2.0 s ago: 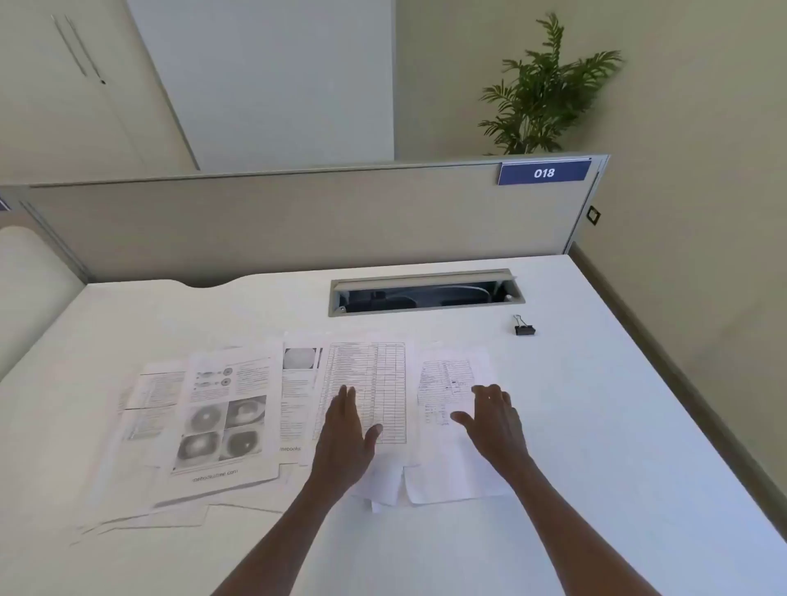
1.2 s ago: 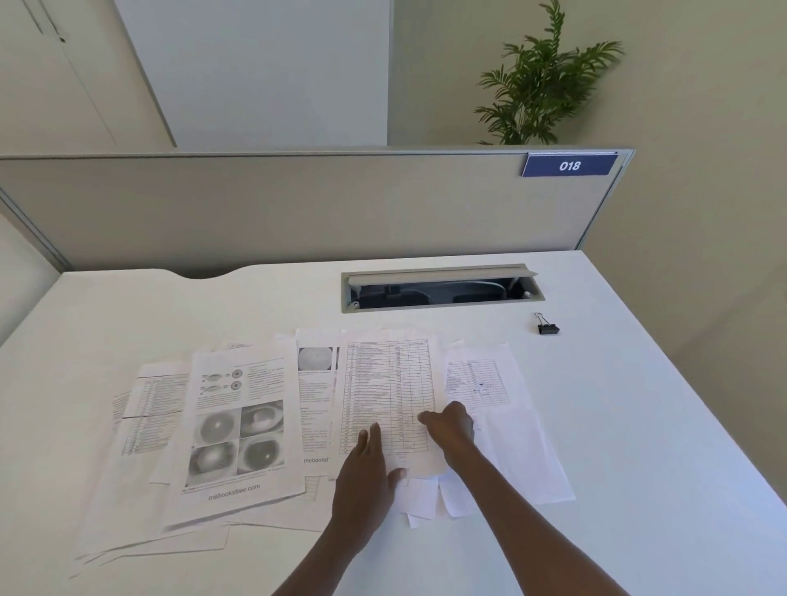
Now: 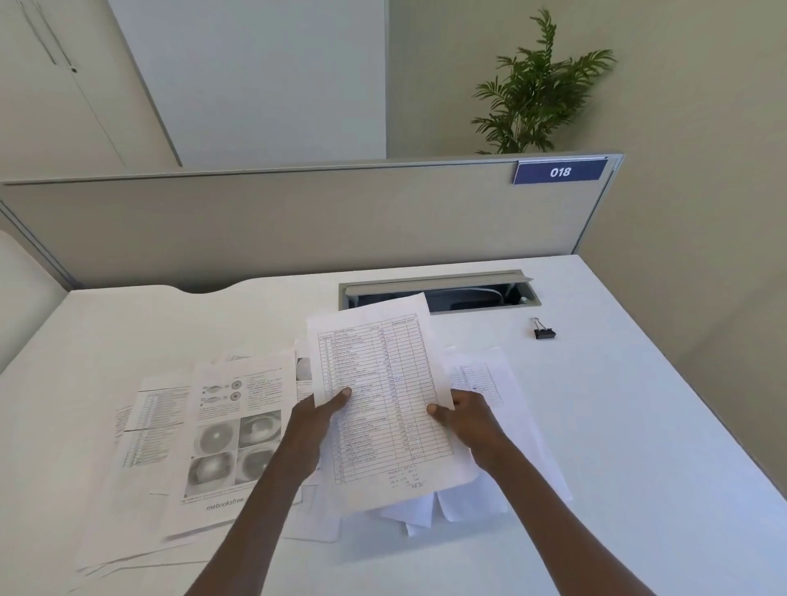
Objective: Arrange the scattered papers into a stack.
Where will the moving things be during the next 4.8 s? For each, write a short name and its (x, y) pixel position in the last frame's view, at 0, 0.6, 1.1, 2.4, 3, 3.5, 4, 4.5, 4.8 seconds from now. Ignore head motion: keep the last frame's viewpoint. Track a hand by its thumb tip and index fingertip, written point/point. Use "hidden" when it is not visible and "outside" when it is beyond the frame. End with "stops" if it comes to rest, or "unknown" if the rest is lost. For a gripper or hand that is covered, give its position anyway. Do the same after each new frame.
printed table sheet: (386, 401) (367, 427) (362, 426) (347, 439) hidden hidden hidden hidden hidden
sheet with small table and handwritten notes: (507, 424) (507, 424) (478, 429) (414, 395) (406, 419) (395, 451) (389, 427) (358, 413) (358, 421)
creased table sheet: hidden hidden hidden hidden hidden (450, 376) (450, 376) (450, 376) (460, 422)
left hand: (351, 396)/(351, 386) (340, 417)/(336, 407) (334, 416)/(331, 408) (363, 399)/(371, 388) (323, 375)/(367, 379) (354, 433)/(354, 412) (350, 422)/(352, 405) (321, 412)/(322, 390) (322, 421)/(325, 398)
right hand: (427, 407)/(427, 402) (492, 434)/(531, 421) (492, 438)/(532, 427) (474, 360)/(477, 360) (450, 394)/(469, 372) (432, 438)/(449, 424) (433, 410)/(436, 417) (456, 442)/(495, 429) (465, 442)/(486, 428)

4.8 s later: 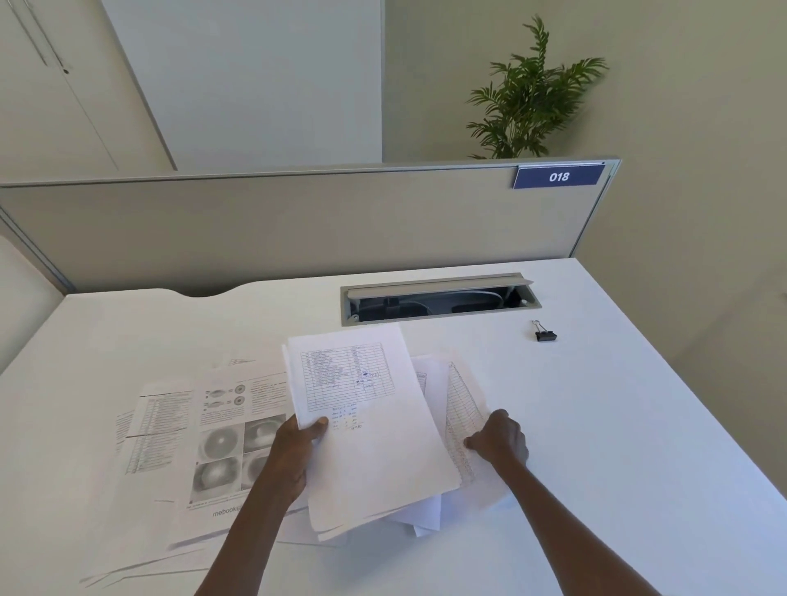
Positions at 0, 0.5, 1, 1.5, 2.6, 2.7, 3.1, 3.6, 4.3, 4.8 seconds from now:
sheet with small table and handwritten notes: (369, 424) (376, 418) (367, 386) hidden hidden hidden hidden hidden hidden hidden
creased table sheet: (467, 424) (498, 390) (478, 367) (458, 397) (299, 401) (293, 399) (282, 411) (281, 414) (273, 369) hidden
creased table sheet: hidden hidden hidden hidden (417, 419) (414, 418) (408, 424) (413, 393) (369, 368) (356, 388)
left hand: (329, 424)/(332, 402) (337, 414)/(341, 395) (388, 404)/(390, 390) (396, 396)/(409, 391) (265, 408)/(267, 388) (260, 408)/(262, 387) (252, 416)/(254, 394) (252, 416)/(256, 401) (315, 400)/(327, 391) (275, 368)/(315, 375)
right hand: (470, 444)/(491, 429) (530, 371)/(531, 368) (527, 362)/(531, 355) (499, 392)/(504, 369) (394, 439)/(450, 434) (391, 446)/(446, 436) (405, 445)/(431, 431) (453, 386)/(455, 379) (417, 363)/(428, 365) (400, 383)/(410, 372)

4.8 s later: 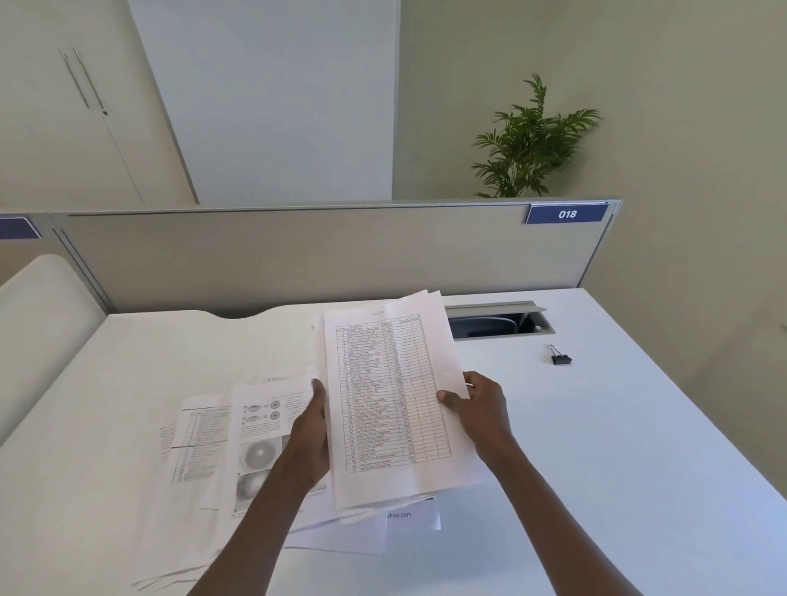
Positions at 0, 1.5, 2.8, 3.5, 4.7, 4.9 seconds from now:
creased table sheet: (398, 399) (280, 379) (356, 394) (377, 410) (373, 420) hidden
text page with two eye pictures: (392, 413) (392, 413) (392, 413) (521, 423) (461, 343) (426, 372)
page with four eye pictures: (266, 452) (294, 478) (502, 465) stops
left hand: (327, 379)/(361, 387) (248, 393)/(253, 378) (324, 407)/(326, 386) (344, 417)/(347, 402) (376, 407)/(376, 399) (385, 401)/(386, 399)
right hand: (440, 395)/(448, 385) (327, 510)/(330, 457) (525, 446)/(568, 443) (540, 439)/(553, 440) (510, 360)/(515, 346) (484, 378)/(488, 365)

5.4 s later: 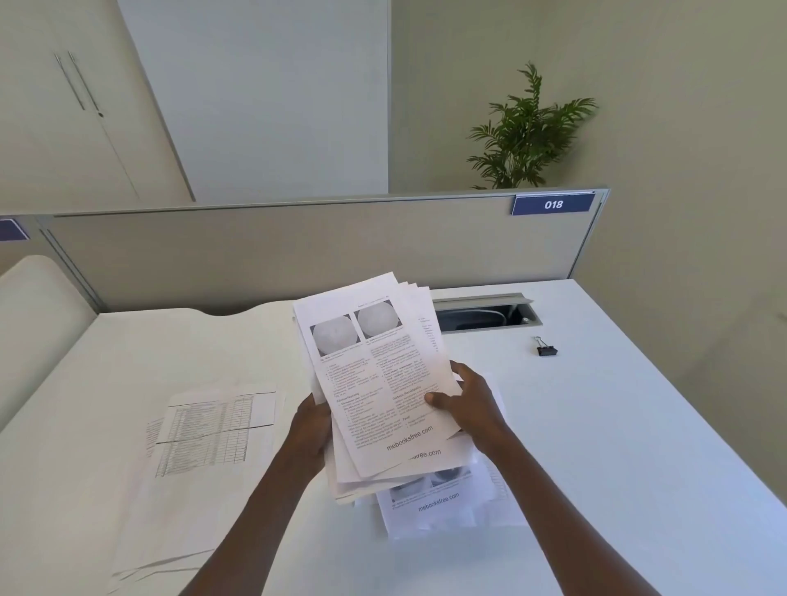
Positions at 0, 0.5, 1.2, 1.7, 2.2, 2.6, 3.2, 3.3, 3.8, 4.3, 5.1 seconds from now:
text page with two eye pictures: (379, 374) (361, 387) (334, 389) (323, 396) (313, 398) (300, 400) (295, 397) (275, 364) hidden hidden hidden
page with four eye pictures: (433, 494) (433, 494) (429, 446) (419, 438) (403, 434) (403, 381) (348, 330) (348, 354) (339, 383) (335, 385) (323, 395)
left hand: (351, 399)/(357, 393) (341, 404)/(344, 393) (313, 406)/(311, 389) (299, 414)/(299, 395) (286, 414)/(285, 397) (270, 412)/(267, 399) (294, 399)/(292, 388) (303, 397)/(301, 388) (311, 402)/(319, 390) (309, 396)/(312, 380) (297, 402)/(301, 384)
right hand: (427, 397)/(441, 367) (416, 400)/(425, 368) (430, 455)/(471, 442) (432, 459)/(457, 444) (429, 441)/(446, 435) (447, 383)/(453, 393) (411, 327)/(423, 333) (401, 342)/(415, 343) (386, 383)/(402, 375) (382, 388)/(397, 383) (447, 461)/(512, 450)

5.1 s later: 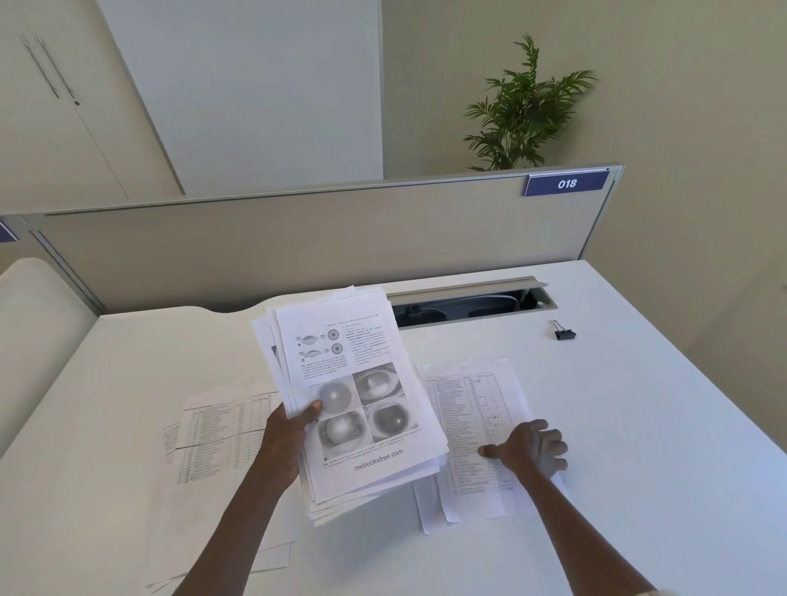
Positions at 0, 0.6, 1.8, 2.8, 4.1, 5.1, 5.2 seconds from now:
page with four eye pictures: (357, 397) (360, 399) (342, 405) hidden hidden hidden hidden
table sheet with blue pen marks: (486, 436) (481, 423) (410, 344) (359, 397) (334, 415) (309, 422) (310, 421)
chapter 14 text page: hidden hidden (468, 480) (468, 480) (461, 444) (431, 372) (421, 365)
left hand: (325, 403)/(326, 384) (333, 404)/(331, 387) (323, 406)/(317, 390) (307, 381)/(336, 385) (316, 415)/(316, 398) (301, 409)/(295, 398) (305, 408)/(299, 395)
right hand: (476, 453)/(540, 439) (479, 456)/(513, 430) (422, 361)/(439, 334) (418, 369)/(437, 362) (461, 454)/(493, 438) (483, 363)/(485, 360) (475, 356)/(480, 351)

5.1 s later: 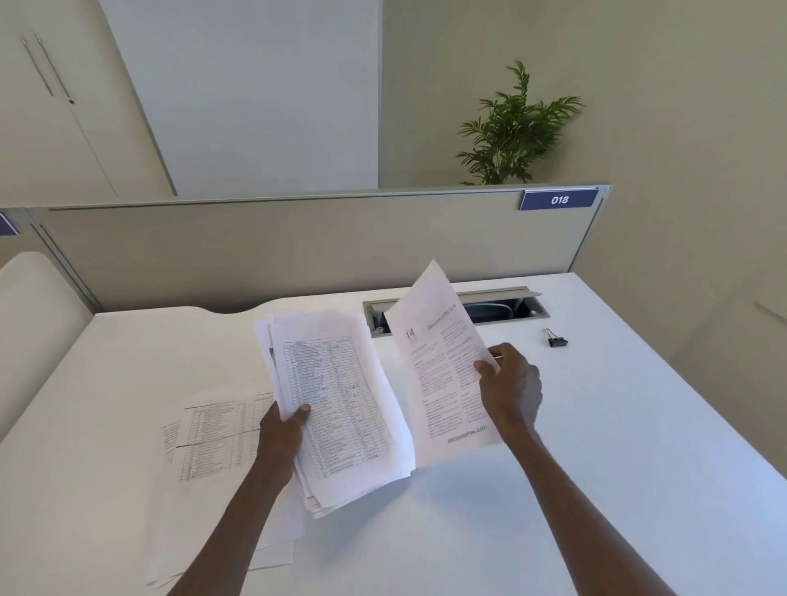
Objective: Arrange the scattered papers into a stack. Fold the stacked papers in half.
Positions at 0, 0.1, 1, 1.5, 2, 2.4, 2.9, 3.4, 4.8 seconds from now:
chapter 14 text page: (445, 366) (437, 358) (435, 382) (428, 349) (433, 377) (432, 373) (434, 380) (426, 379) (352, 393)
left hand: (308, 407)/(302, 395) (312, 405)/(306, 393) (374, 390)/(382, 383) (385, 369)/(381, 363) (393, 376)/(377, 368) (393, 364)/(372, 353) (393, 357)/(360, 342) (385, 378)/(363, 366) (330, 405)/(329, 391)
right hand: (487, 363)/(489, 360) (480, 356)/(484, 351) (443, 387)/(457, 372) (438, 373)/(446, 359) (436, 376)/(446, 360) (437, 366)/(447, 355) (438, 365)/(446, 351) (435, 384)/(441, 367) (410, 377)/(400, 394)

